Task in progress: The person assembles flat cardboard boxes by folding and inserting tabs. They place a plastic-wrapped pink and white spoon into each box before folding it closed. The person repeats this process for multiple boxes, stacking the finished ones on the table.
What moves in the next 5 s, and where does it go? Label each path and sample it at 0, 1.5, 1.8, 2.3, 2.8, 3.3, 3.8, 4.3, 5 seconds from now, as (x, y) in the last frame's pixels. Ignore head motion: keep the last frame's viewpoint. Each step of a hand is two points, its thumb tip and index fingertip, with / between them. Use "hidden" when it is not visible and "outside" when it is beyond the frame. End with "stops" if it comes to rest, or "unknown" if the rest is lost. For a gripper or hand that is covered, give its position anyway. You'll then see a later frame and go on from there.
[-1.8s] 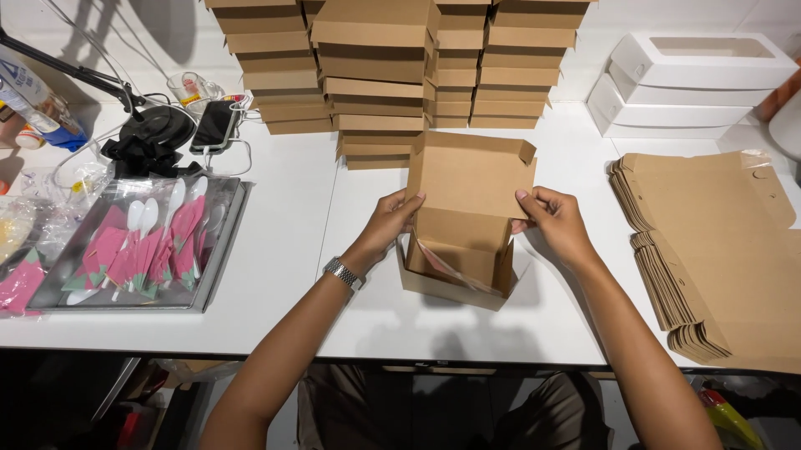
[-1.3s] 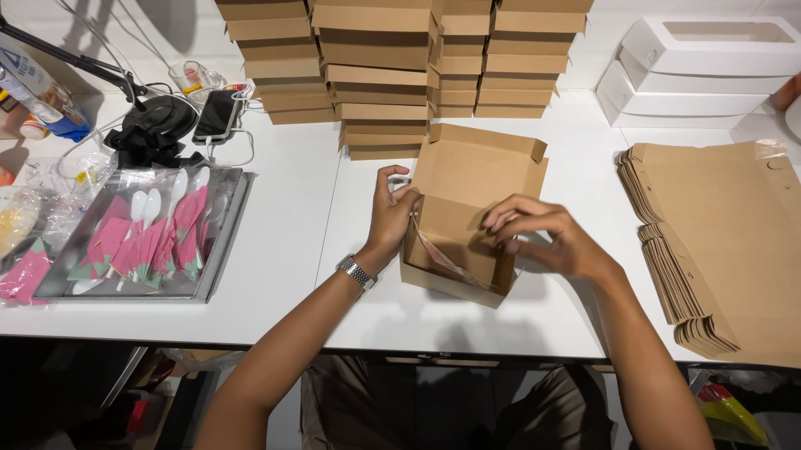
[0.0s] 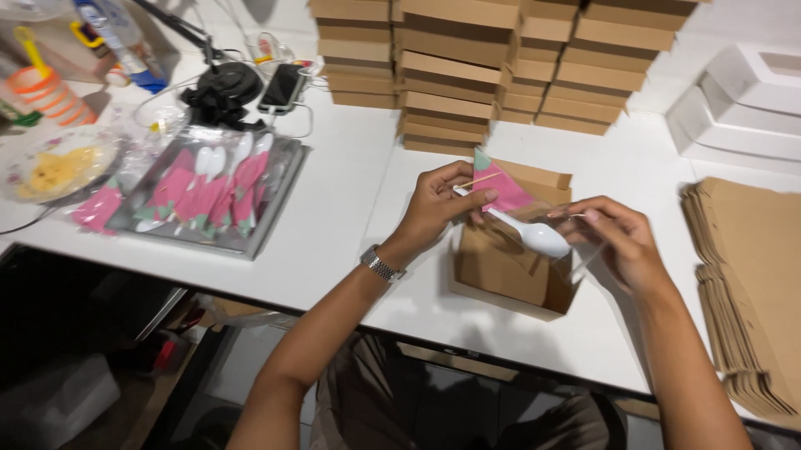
brown cardboard box: (516, 244) (517, 281) (525, 274) (518, 283) (541, 282) (586, 307) (573, 274) stops
plastic-wrapped pink and white spoon packet: (513, 210) (211, 187) stops
left hand: (490, 199)/(486, 185) (447, 305)/(459, 282) (471, 325)/(477, 288) (503, 285)/(504, 239) (435, 231)/(455, 211) (543, 287)/(544, 239) (546, 211)/(538, 191) (564, 219)/(556, 190) (577, 244)/(571, 212)
right hand: (590, 217)/(571, 217) (567, 281)/(564, 248) (516, 325)/(529, 256) (511, 314)/(532, 267) (629, 370)/(619, 360) (600, 399)/(631, 388) (570, 314)/(595, 287) (591, 192)/(610, 168) (564, 258)/(584, 233)

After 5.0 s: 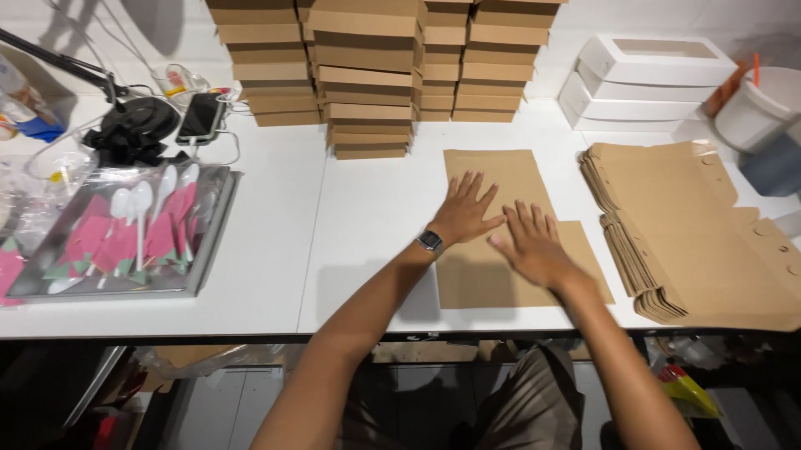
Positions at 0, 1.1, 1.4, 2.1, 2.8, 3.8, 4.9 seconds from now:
brown cardboard box: (507, 235) (498, 253) (498, 253) (498, 253) (498, 253) (498, 253) hidden
brown cardboard box: (365, 30) (365, 30) (366, 33) (442, 134) (455, 125) (501, 232) (488, 236)
left hand: (505, 216)/(495, 189) (427, 101)/(426, 56) (344, 42)/(351, 26) (418, 66)/(421, 61) (430, 4)/outside (487, 265)/(479, 235) (448, 220)/(448, 223)
right hand: (496, 228)/(508, 204) (508, 216)/(507, 211) (475, 163)/(489, 191) (527, 135)/(489, 141) (530, 146)/(531, 148) (578, 228)/(571, 215) (565, 259)/(555, 248)

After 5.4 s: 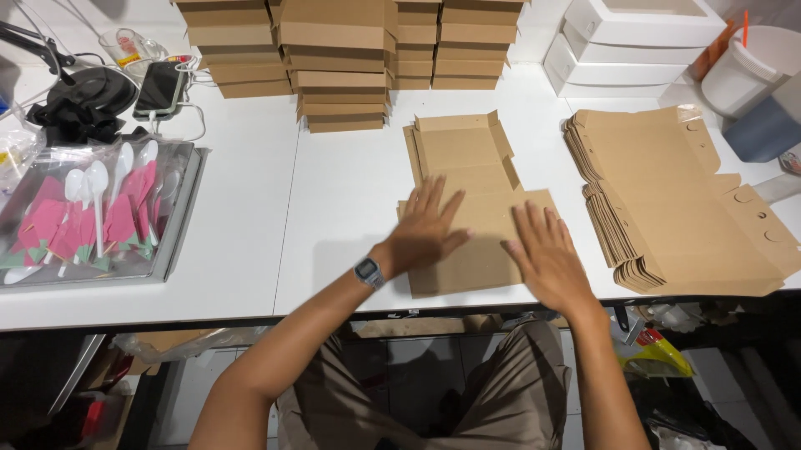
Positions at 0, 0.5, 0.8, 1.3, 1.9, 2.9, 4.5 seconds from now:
brown cardboard box: (473, 210) (470, 202) (473, 206) (472, 207) (471, 209) (475, 207) (423, 294)
left hand: (463, 232)/(458, 197) (471, 242)/(462, 199) (470, 174)/(451, 148) (453, 157)/(442, 146) (458, 157)/(438, 135) (461, 283)/(444, 237) (412, 314)/(390, 256)
right hand: (511, 237)/(519, 211) (464, 172)/(477, 147) (471, 171)/(482, 152) (458, 143)/(465, 128) (462, 134)/(469, 110) (495, 217)/(499, 194) (442, 331)/(444, 301)

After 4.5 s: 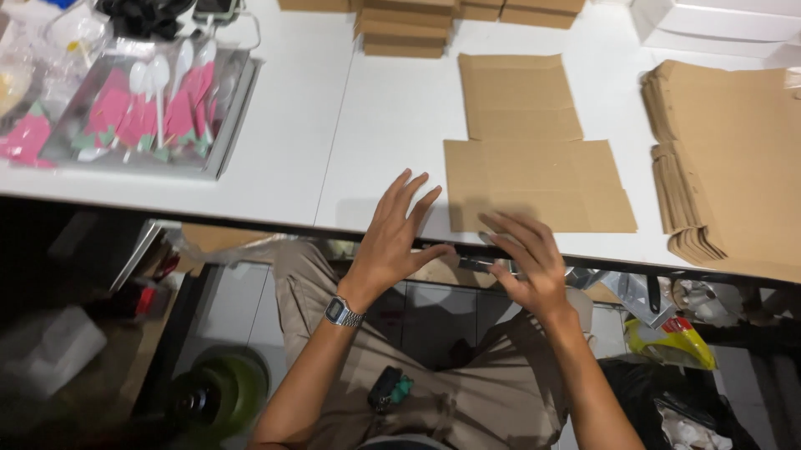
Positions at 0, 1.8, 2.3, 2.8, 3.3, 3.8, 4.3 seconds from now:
plastic-wrapped pink and white spoon packet: hidden hidden hidden (347, 413) (304, 391) hidden hidden

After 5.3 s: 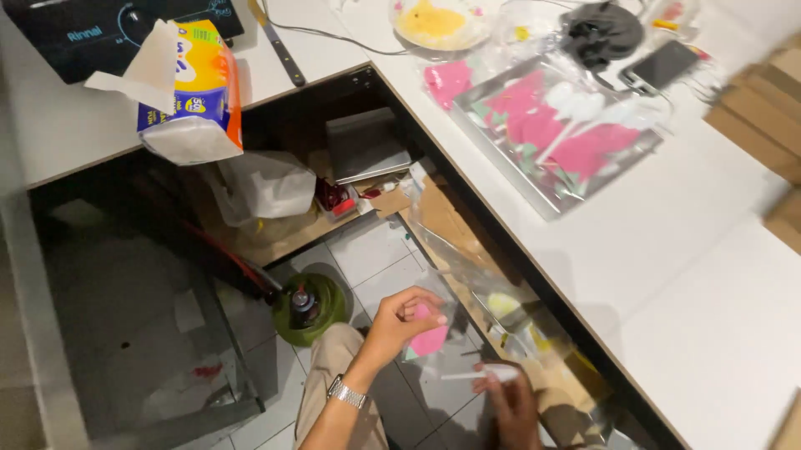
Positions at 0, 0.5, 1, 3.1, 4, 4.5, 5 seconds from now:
plastic-wrapped pink and white spoon packet: (429, 337) outside outside hidden hidden hidden hidden
white plastic spoon: (486, 374) outside outside hidden hidden hidden hidden
left hand: (444, 319)/(443, 307) outside outside unknown
right hand: (493, 377)/(483, 382) outside outside unknown

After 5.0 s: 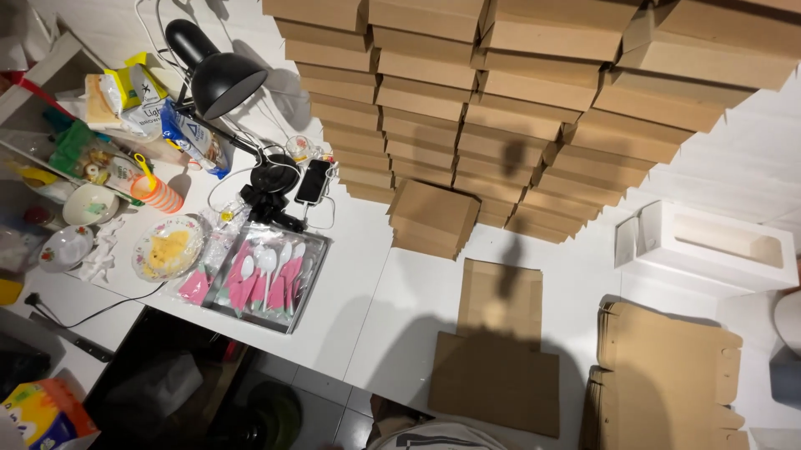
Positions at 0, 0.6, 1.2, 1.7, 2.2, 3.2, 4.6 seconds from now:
brown cardboard box: (433, 212) (433, 221) (406, 339) (390, 320) (377, 314) (355, 310) (381, 312)
plastic-wrapped pink and white spoon packet: hidden hidden (224, 314) (224, 314) (224, 314) (199, 291) hidden
left hand: (347, 421)/(343, 440) (396, 242)/(389, 203) (381, 295)/(382, 293) (361, 258)/(364, 260) (349, 347)/(349, 292) (362, 323)/(364, 301) (312, 297)/(317, 284)
right hand: (550, 415)/(555, 431) (440, 250)/(445, 208) (444, 311)/(443, 335) (415, 314)/(447, 309) (427, 349)/(432, 347) (365, 326)/(367, 317) (389, 359)/(399, 347)

